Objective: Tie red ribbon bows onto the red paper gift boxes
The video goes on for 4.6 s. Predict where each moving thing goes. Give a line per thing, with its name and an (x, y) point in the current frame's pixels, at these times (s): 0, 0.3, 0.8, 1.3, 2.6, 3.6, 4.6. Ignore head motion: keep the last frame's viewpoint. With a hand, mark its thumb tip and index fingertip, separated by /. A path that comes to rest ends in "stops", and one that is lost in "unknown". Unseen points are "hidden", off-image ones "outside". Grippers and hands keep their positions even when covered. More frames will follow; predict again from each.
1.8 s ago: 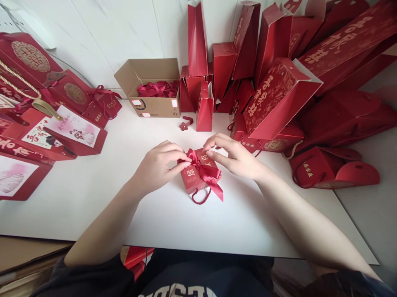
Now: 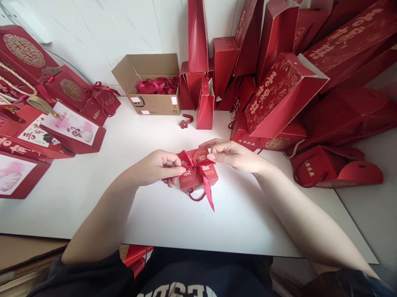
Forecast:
small red gift box with gold lettering: (198, 172) (198, 173) (200, 171) (202, 171) (202, 172) (192, 158) (183, 166)
red satin ribbon bow: (196, 165) (196, 165) (199, 163) (201, 163) (202, 163) (190, 150) (182, 150)
left hand: (187, 170)/(177, 178) (186, 171)/(176, 179) (181, 168)/(175, 176) (191, 171)/(186, 187) (186, 161)/(191, 149) (181, 149)/(182, 155) (187, 155)/(173, 157)
right hand: (209, 157)/(208, 166) (209, 157)/(208, 167) (209, 154)/(207, 160) (210, 158)/(214, 166) (214, 149)/(213, 150) (195, 173)/(195, 177) (206, 165)/(204, 166)

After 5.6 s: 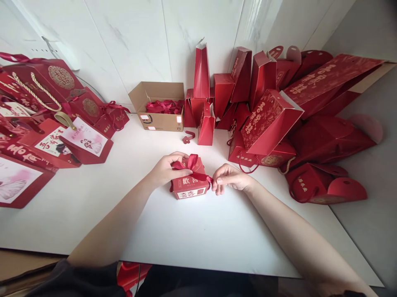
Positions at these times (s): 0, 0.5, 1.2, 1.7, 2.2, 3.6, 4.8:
red satin ribbon bow: (190, 168) (190, 170) (189, 176) (189, 178) (197, 173) (197, 170) (191, 166)
left hand: (192, 172)/(177, 170) (188, 173)/(175, 173) (186, 171)/(181, 180) (190, 189)/(190, 179) (193, 183)/(184, 178) (188, 160)/(187, 171) (190, 165)/(179, 170)
right hand: (217, 182)/(215, 185) (218, 156)/(209, 158) (214, 161)/(207, 167) (207, 169)/(200, 170) (210, 170)/(213, 180) (211, 167)/(218, 177) (214, 173)/(206, 174)

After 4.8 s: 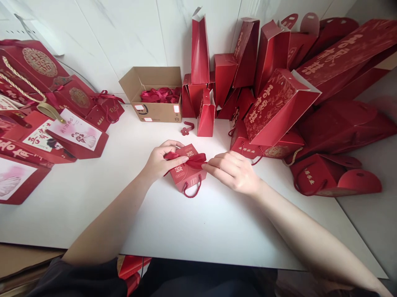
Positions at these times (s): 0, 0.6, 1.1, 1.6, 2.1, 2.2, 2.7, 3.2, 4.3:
small red gift box with gold lettering: (187, 169) (187, 169) (188, 172) (190, 177) (190, 178) (191, 177) (192, 184) (194, 185) (191, 190)
red satin ribbon bow: (188, 160) (188, 161) (188, 166) (189, 171) (188, 169) (189, 169) (190, 177) (190, 178) (191, 184)
left hand: (187, 158)/(175, 164) (188, 156)/(175, 163) (182, 148)/(188, 153) (173, 154)/(166, 161) (178, 170)/(182, 171) (179, 170)/(180, 173) (184, 181)/(171, 190) (182, 184)/(171, 193) (163, 195)/(165, 188)
right hand: (213, 167)/(204, 168) (215, 173)/(218, 184) (213, 193)/(220, 193) (205, 164)/(212, 173) (203, 174)/(208, 183) (203, 172)/(209, 183) (202, 172)/(214, 179) (202, 169)/(215, 178) (214, 193)/(226, 202)

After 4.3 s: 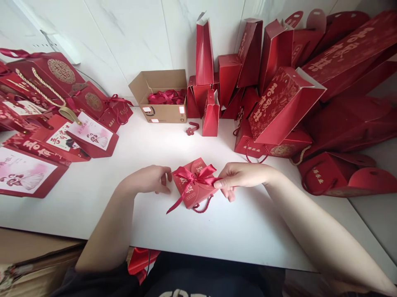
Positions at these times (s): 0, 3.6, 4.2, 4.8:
small red gift box with gold lettering: (195, 184) (115, 123) stops
red satin ribbon bow: (195, 178) (107, 109) stops
left hand: (169, 191)/(171, 185) (212, 152)/(211, 155) (191, 150)/(194, 148) (190, 150)/(193, 147)
right hand: (217, 189)/(229, 198) (268, 240)/(264, 227) (210, 173)/(209, 178) (209, 170)/(209, 175)

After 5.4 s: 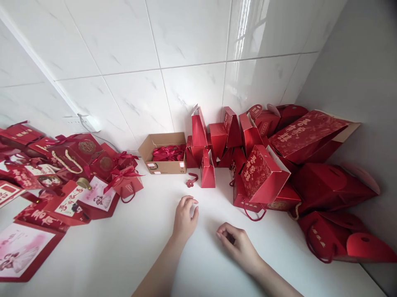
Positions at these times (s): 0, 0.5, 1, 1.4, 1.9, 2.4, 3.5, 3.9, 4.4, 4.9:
red gift box with rounded flaps and cord handle: (338, 238) (326, 222) (328, 248) (227, 236) (201, 227) (201, 227) (197, 223) stops
small red flower-shaped tag with loop: (190, 181) (190, 181) (190, 181) (190, 181) (190, 181) (190, 178) (194, 174) stops
left hand: (195, 206)/(198, 203) (197, 203)/(197, 196) (200, 204)/(199, 197) (197, 201)/(198, 197) (186, 187)/(182, 183) (190, 180)/(190, 180) (172, 163)/(170, 155) (169, 152)/(167, 150) (162, 150)/(161, 145) (166, 147)/(164, 145)
right hand: (219, 230)/(219, 237) (309, 212)/(344, 209) (328, 263)/(339, 246) (241, 261)/(232, 240) (228, 242)/(221, 231) (226, 238)/(220, 240) (214, 243)/(222, 251) (213, 237)/(222, 246) stops

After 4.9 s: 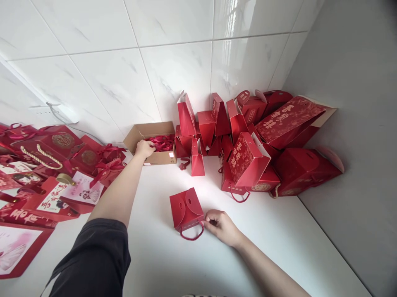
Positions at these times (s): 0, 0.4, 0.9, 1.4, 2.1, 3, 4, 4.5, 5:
red satin ribbon strip: (154, 145) (149, 130) (148, 145) (172, 192) (197, 178) (203, 190) (206, 194) (188, 174) (192, 175)
left hand: (154, 140)/(152, 138) (151, 121)/(152, 123) (141, 141)/(136, 147) (169, 189)/(163, 192) (170, 170)/(161, 179) (198, 179)/(201, 199) (204, 208)/(208, 207) (172, 170)/(169, 193) (192, 173)/(196, 181)
right hand: (202, 223)/(210, 229) (198, 217)/(206, 230) (210, 187)/(213, 195) (189, 174)/(192, 201) (223, 179)/(221, 189) (206, 200)/(211, 201) (206, 180)/(219, 186) (204, 166)/(210, 176) (193, 175)/(189, 179)

